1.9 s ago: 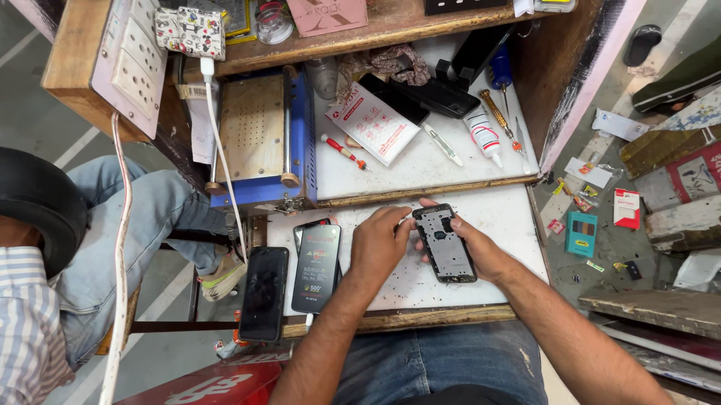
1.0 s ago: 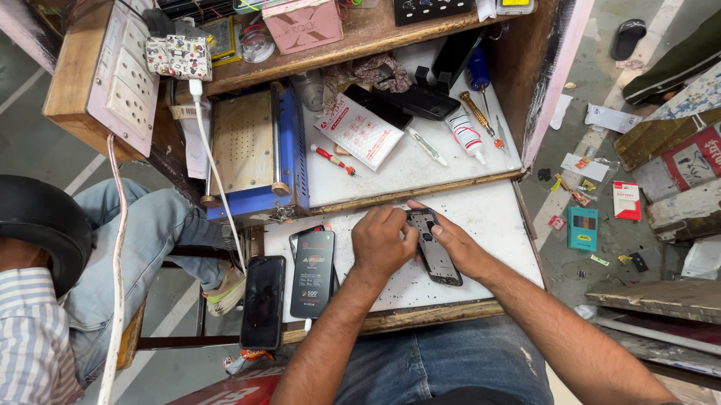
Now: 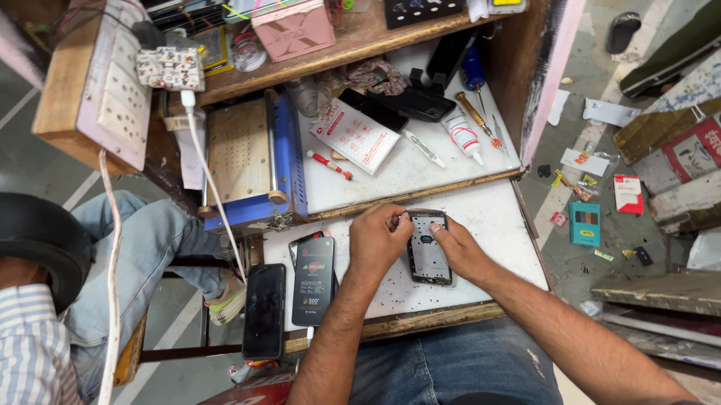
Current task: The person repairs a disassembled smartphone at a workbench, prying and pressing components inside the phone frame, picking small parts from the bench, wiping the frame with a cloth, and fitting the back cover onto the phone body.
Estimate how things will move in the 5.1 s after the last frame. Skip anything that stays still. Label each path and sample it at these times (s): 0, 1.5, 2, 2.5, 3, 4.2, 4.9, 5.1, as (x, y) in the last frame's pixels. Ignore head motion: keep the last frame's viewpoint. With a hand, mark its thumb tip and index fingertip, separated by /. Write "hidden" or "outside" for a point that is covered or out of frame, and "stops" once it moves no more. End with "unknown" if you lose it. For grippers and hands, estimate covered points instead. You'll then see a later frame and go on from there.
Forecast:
disassembled smartphone frame: (428, 246) (427, 240) (416, 246) (421, 238) (423, 240) (425, 231) stops
left hand: (406, 216)/(402, 210) (379, 248)/(379, 242) (375, 262)/(376, 258) (404, 212)/(401, 205) (408, 213)/(405, 209) (409, 209)/(405, 208) stops
right hand: (434, 227)/(419, 222) (436, 217)/(413, 213) (423, 227)/(415, 209) (424, 225)/(417, 208) (423, 228)/(416, 209) (426, 232)/(422, 208) stops

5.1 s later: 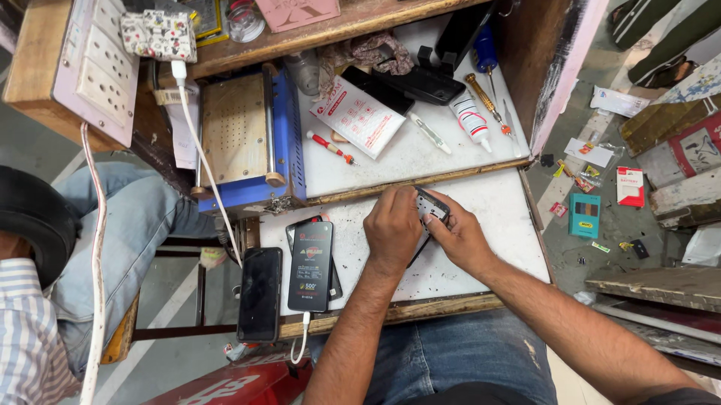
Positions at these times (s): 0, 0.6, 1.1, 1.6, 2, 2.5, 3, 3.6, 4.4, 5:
disassembled smartphone frame: (427, 216) (412, 225) (413, 215) (425, 209) (424, 209) (419, 213) (418, 211) (416, 211) (400, 211) (403, 209)
left hand: (411, 192)/(410, 190) (368, 213)/(372, 210) (388, 215)/(389, 213) (423, 196)/(420, 188) (423, 196)/(418, 192) (428, 198)/(427, 190) (424, 191)/(420, 190) (428, 203)/(429, 196) (430, 222)/(434, 218) (409, 229)/(409, 221)
right hand: (426, 219)/(424, 194) (427, 218)/(428, 197) (428, 213)/(426, 193) (427, 217)/(417, 190) (421, 219)/(416, 192) (424, 216)/(418, 193) (423, 216)/(417, 190) (427, 218)/(419, 189) (430, 232)/(421, 181) (432, 232)/(420, 180)

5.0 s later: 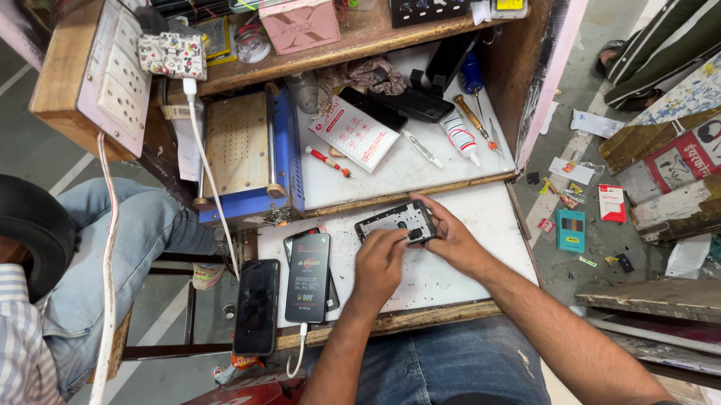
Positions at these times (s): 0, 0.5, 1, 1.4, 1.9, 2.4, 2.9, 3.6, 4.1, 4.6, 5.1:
disassembled smartphone frame: (397, 224) (397, 238) (394, 242) (393, 244) (395, 239) (397, 228) (406, 226) (404, 223) (400, 232) (400, 231) (399, 240)
left hand: (404, 242)/(403, 234) (369, 286)/(370, 280) (357, 237)/(354, 237) (356, 233)/(353, 234) (358, 225)/(355, 223) (410, 226)/(409, 227) (390, 216)/(391, 217) (402, 219)/(403, 219) (370, 215)/(370, 217) (365, 214)/(364, 216) (348, 231)/(355, 226)
right hand: (425, 245)/(412, 195) (416, 242)/(414, 217) (410, 250)/(399, 223) (408, 254)/(395, 228) (409, 252)/(399, 224) (414, 244)/(404, 218) (412, 241)/(407, 212) (413, 243)/(408, 212) (409, 244)/(404, 218) (412, 243)/(405, 217) (417, 242)/(404, 217)

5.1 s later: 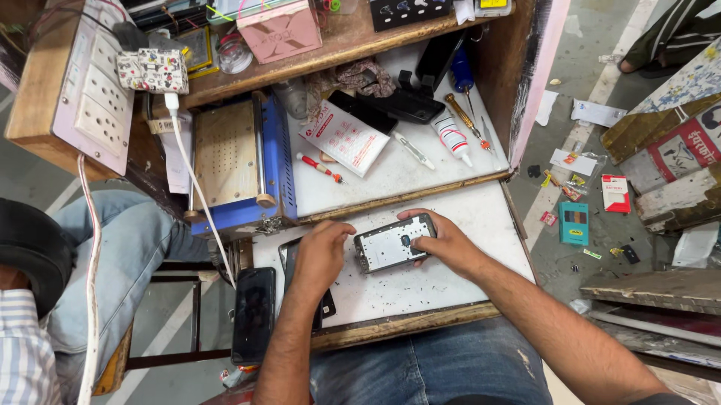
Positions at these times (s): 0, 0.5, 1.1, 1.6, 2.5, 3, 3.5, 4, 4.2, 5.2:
disassembled smartphone frame: (395, 242) (400, 246) (406, 221) (409, 219) (406, 232) (407, 223) (407, 225) (405, 221) (399, 213) (421, 219)
left hand: (344, 234)/(351, 229) (409, 225)/(394, 222) (318, 232)/(317, 219) (371, 260)/(372, 257) (383, 231)/(384, 223) (364, 208)/(360, 202) (371, 208)/(371, 206) (383, 212)/(383, 215) (433, 227)/(431, 223) (256, 228)/(242, 234)
right hand: (414, 243)/(400, 218) (413, 248)/(400, 225) (424, 228)/(418, 204) (435, 212)/(428, 207) (418, 237)/(409, 228) (424, 228)/(411, 214) (421, 231)/(408, 225) (415, 239)/(402, 233) (419, 240)/(413, 241) (439, 213)/(438, 212)

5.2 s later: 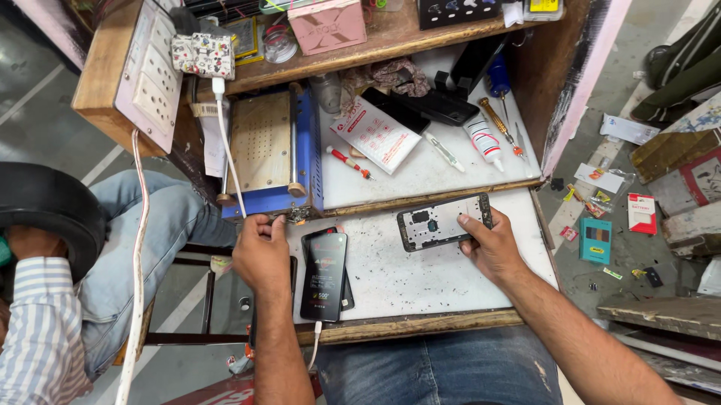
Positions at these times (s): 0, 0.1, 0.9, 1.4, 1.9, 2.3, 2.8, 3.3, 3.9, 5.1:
disassembled smartphone frame: (444, 222) (446, 219) (462, 230) (462, 235) (459, 221) (458, 248) (464, 225) (457, 242) (459, 247) (453, 235)
pink patterned cloth: (398, 77) (398, 77) (400, 79) (430, 134) (497, 265) (470, 229) (487, 280) (394, 135) (356, 135) (486, 262)
left hand: (281, 217)/(267, 222) (285, 209)/(278, 217) (376, 59)/(368, 44) (400, 126)/(407, 135) (482, 239)/(485, 231) (440, 213)/(445, 198) (457, 281)/(462, 268) (384, 164)/(358, 126) (380, 214)/(364, 185) (478, 272)/(482, 254)
right hand: (463, 218)/(462, 216) (465, 215)/(464, 214) (464, 208)/(451, 205) (485, 197)/(442, 194) (470, 215)/(442, 214) (469, 198)/(446, 193) (489, 195)/(454, 184) (478, 199)/(437, 197) (479, 203)/(442, 199) (483, 199)/(437, 200)

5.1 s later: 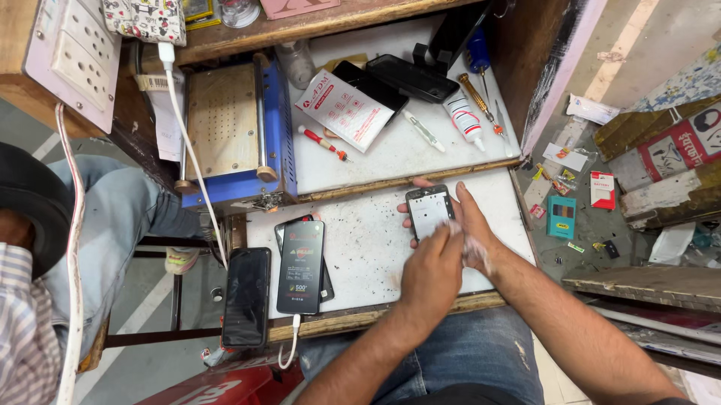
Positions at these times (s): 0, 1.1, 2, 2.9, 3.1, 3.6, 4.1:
disassembled smartphone frame: (431, 217) (438, 225) (433, 231) (407, 225) (412, 231) stops
pink patterned cloth: (464, 243) (419, 265) (387, 276) (337, 63) stops
left hand: (457, 254)/(461, 236) (402, 268)/(405, 253) (381, 248)/(393, 225) (390, 249)/(374, 231) (401, 258)/(389, 245) stops
right hand: (461, 179)/(414, 181) (457, 180)/(418, 180) (451, 185)/(410, 186) (469, 178)/(434, 169) (448, 205)/(428, 179) (444, 206)/(423, 184) (441, 210)/(422, 189)

